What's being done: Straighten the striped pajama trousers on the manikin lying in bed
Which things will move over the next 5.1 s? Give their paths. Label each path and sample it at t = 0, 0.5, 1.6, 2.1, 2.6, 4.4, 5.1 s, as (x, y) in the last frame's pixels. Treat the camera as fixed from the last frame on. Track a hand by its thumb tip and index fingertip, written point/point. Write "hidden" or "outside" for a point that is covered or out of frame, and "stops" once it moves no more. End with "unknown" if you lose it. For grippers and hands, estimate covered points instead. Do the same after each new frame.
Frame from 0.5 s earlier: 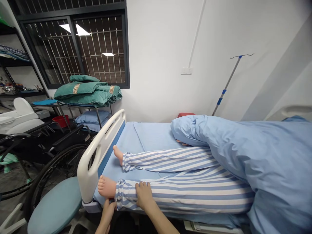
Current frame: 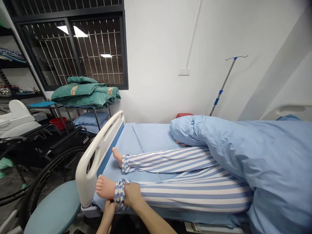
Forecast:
manikin leg in striped pajama trousers: (194, 189) (223, 173) (177, 184) (172, 190) (173, 183) (174, 188) (182, 182)

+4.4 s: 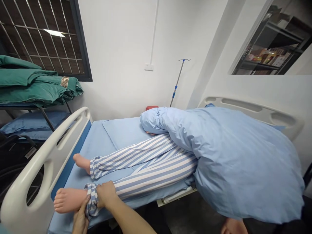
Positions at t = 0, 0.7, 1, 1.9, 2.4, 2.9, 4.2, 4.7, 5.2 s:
manikin leg in striped pajama trousers: (146, 179) (151, 170) (164, 155) (159, 156) (151, 173) (151, 176) (152, 176) (150, 177) (149, 178)
right hand: (96, 206)/(98, 189) (93, 189)/(98, 175) (111, 148)/(112, 137) (106, 150)/(109, 139) (94, 189)/(97, 176) (95, 199)/(98, 185) (98, 199)/(101, 185) (92, 201)/(96, 185) (103, 191)/(104, 178)

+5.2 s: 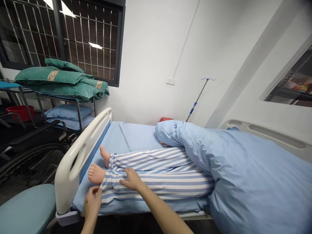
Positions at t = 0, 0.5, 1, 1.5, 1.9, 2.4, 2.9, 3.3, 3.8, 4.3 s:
manikin leg in striped pajama trousers: (148, 159) (148, 159) (154, 154) (161, 146) (168, 138) (170, 135) (168, 136) (161, 147) (164, 141) (173, 136)
right hand: (121, 181)/(122, 171) (151, 167)/(150, 167) (156, 170)/(155, 171) (151, 156)/(149, 156) (163, 146)/(162, 147) (166, 145)/(164, 142) (161, 148)/(159, 144) (153, 156)/(150, 157) (156, 150)/(155, 150) (166, 146)/(165, 142)

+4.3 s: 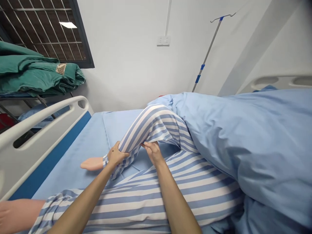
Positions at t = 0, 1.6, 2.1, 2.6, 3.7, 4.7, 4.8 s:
manikin leg in striped pajama trousers: (154, 122) (132, 136) (150, 123) (138, 128) (124, 151) hidden hidden
manikin leg in striped pajama trousers: (146, 201) (146, 201) (146, 201) (146, 201) (146, 201) (135, 197) (138, 200)
right hand: (146, 142)/(145, 134) (134, 156)/(133, 153) (149, 146)/(152, 148) (136, 152)/(135, 147) (128, 170)/(129, 164) (142, 199)/(141, 192) outside/(141, 231)

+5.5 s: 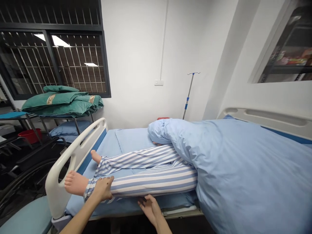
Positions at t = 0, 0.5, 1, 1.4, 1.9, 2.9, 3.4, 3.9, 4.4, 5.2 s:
manikin leg in striped pajama trousers: (145, 183) (156, 167) (159, 161) (159, 160) (148, 174) (155, 162) (158, 158) (157, 159) (150, 174) (150, 179)
left hand: (110, 194)/(114, 180) (129, 186)/(129, 172) (136, 180)/(135, 168) (135, 181)/(135, 168) (114, 184)/(118, 169) (124, 181)/(125, 167) unknown
right hand: (147, 196)/(148, 196) (161, 181)/(160, 177) (161, 169)/(160, 168) (167, 160)/(160, 160) (155, 175)/(150, 174) (164, 171)/(160, 171) (163, 167)/(161, 166) (161, 170)/(161, 169) (154, 183)/(152, 182) (155, 187)/(154, 187)

